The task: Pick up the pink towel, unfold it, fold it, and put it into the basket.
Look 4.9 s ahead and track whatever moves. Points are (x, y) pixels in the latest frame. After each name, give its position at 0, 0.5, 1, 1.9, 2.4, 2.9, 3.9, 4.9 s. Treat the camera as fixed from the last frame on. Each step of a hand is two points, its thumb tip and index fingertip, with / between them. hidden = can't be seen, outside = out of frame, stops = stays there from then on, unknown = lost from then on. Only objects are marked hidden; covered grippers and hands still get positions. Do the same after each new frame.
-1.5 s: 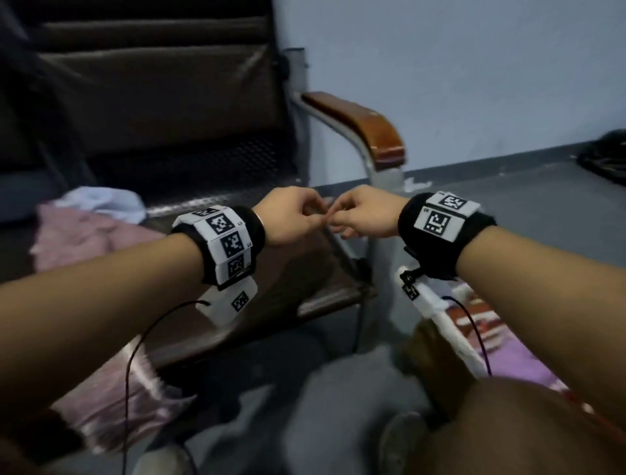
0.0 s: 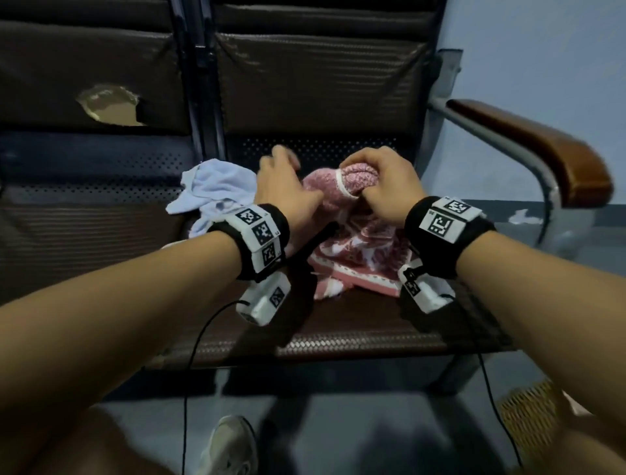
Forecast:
pink speckled towel: (350, 230) (399, 243) (408, 241) (378, 244) (378, 233) (380, 239) (368, 210) (349, 224)
left hand: (316, 191)/(298, 171) (373, 216)/(368, 204) (372, 215)/(366, 201) (343, 166)/(343, 183) (369, 168)/(380, 179) (358, 144)/(354, 167) (297, 133)/(297, 130) (264, 148)/(271, 143)
right hand: (366, 192)/(341, 169) (392, 209)/(402, 214) (432, 194)/(412, 189) (391, 225)/(366, 233) (384, 194)/(388, 217) (380, 211)/(394, 218) (388, 203)/(388, 217) (375, 215)/(398, 229)

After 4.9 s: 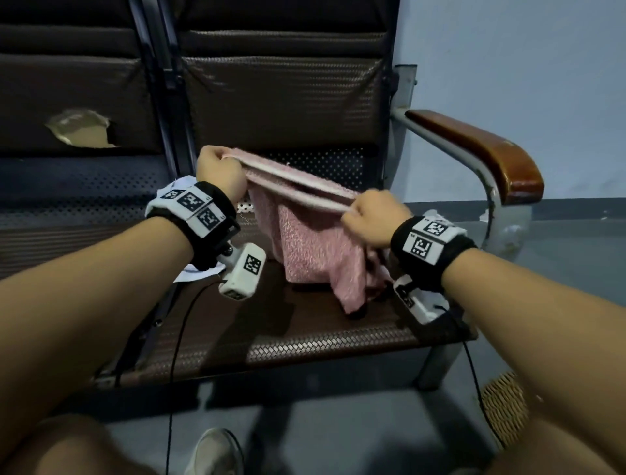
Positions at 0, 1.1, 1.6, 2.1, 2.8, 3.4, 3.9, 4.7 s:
pink speckled towel: (311, 230) (314, 227) (305, 209) (318, 177) (342, 177) (337, 150) (331, 242) (323, 247)
left hand: (232, 164)/(239, 158) (211, 164)/(221, 183) (217, 129)/(219, 126) (226, 78)/(213, 114) (305, 116)/(308, 90) (310, 83)/(317, 68) (295, 248)/(292, 247) (292, 245)/(293, 244)
right hand: (341, 221)/(362, 233) (374, 210)/(385, 216) (379, 159)/(394, 152) (390, 106)/(387, 134) (365, 125)/(336, 112) (380, 89)/(379, 96) (356, 243)/(362, 248) (346, 235)/(341, 231)

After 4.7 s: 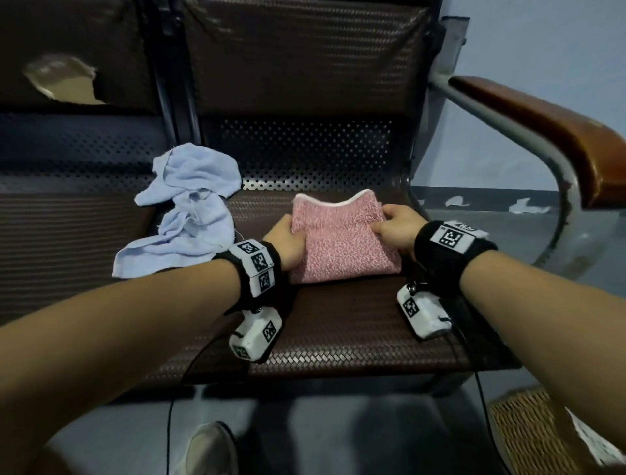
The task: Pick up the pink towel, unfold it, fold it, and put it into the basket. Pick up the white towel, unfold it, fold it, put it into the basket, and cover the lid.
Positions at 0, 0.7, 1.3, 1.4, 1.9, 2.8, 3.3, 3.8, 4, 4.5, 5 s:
pink speckled towel: (340, 240) (331, 242) (338, 265) (337, 264) (339, 269) outside outside outside outside hidden hidden
white towel: (188, 211) (188, 211) (188, 211) (188, 211) (188, 211) (188, 211) (188, 211) (188, 211) (188, 211) (188, 211) (134, 218)
left hand: (304, 233)/(304, 231) (303, 278)/(303, 239) (297, 247)/(287, 264) (294, 250)/(276, 248) (314, 283)/(317, 247) outside outside/(622, 451) outside outside (245, 255)/(246, 247) (173, 264)/(166, 254)
right hand: (368, 227)/(362, 221) (373, 253)/(371, 258) (371, 242)/(392, 258) (369, 240)/(385, 237) (348, 291)/(351, 243) outside outside outside (624, 330)/(620, 344) (262, 250)/(264, 257) (231, 279)/(231, 273)

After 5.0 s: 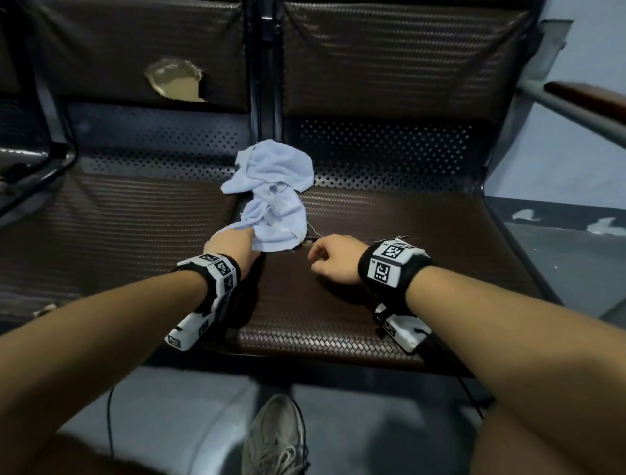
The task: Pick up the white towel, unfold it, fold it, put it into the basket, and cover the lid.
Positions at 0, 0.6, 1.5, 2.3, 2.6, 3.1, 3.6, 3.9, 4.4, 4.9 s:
white towel: (269, 199) (328, 219) (431, 234) (418, 254) (423, 254) (413, 251) (413, 243) (408, 244) (415, 237) (405, 244)
left hand: (256, 248)/(249, 239) (340, 201)/(345, 210) (494, 204)/(469, 198) (460, 251)/(438, 222) (447, 209)/(446, 212) (403, 177)/(424, 158) (396, 167)/(404, 173) (414, 169)/(424, 171) (478, 168)/(475, 187) (380, 150)/(384, 170)
right hand: (312, 266)/(310, 261) (362, 221)/(349, 223) (499, 202)/(493, 206) (489, 230)/(492, 252) (487, 203)/(496, 223) (478, 246)/(496, 262) (510, 228)/(498, 229) (486, 232)/(473, 190) (470, 200)/(459, 214) (450, 242)/(476, 251)

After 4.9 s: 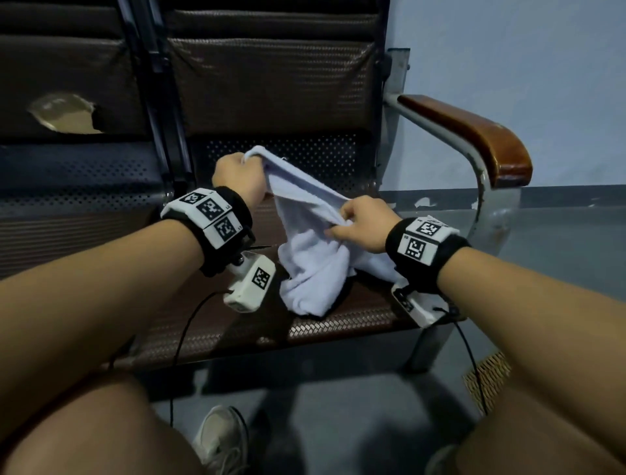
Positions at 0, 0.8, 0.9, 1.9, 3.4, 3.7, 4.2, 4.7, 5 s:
white towel: (313, 240) (320, 235) (319, 235) (296, 241) (313, 174) (317, 164) (330, 195) (345, 201) (353, 206)
left hand: (257, 161)/(265, 178) (238, 185)/(255, 181) (233, 188)/(247, 178) (208, 181)/(223, 170) (204, 59)/(196, 93) (202, 51)/(210, 82) (332, 86)/(348, 107) (320, 134)/(332, 130) (324, 138)/(327, 124)
right hand: (328, 229)/(347, 233) (347, 207)/(347, 223) (356, 220)/(356, 232) (368, 265)/(381, 266) (378, 79)/(396, 105) (372, 65)/(387, 95) (341, 92)/(334, 107) (370, 121)/(348, 120) (357, 147)/(363, 148)

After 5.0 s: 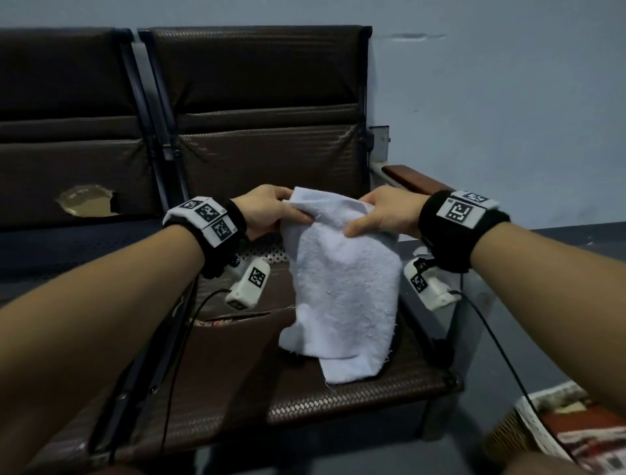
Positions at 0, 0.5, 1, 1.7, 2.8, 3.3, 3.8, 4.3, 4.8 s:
white towel: (342, 282) (321, 209) (331, 325) (320, 305) (322, 323) (357, 315) outside (603, 439) (621, 432)
left hand: (311, 223)/(314, 209) (288, 185)/(282, 177) (295, 348)/(288, 346) (292, 290)/(282, 285) (288, 307)/(280, 297) (343, 301)/(342, 283) outside (586, 418)/(571, 415) outside/(619, 380)
right hand: (341, 232)/(347, 229) (354, 182)/(340, 175) (365, 335)/(372, 337) (334, 271)/(334, 263) (348, 303)/(348, 287) (347, 334)/(347, 303) outside (612, 431)/(607, 438) outside

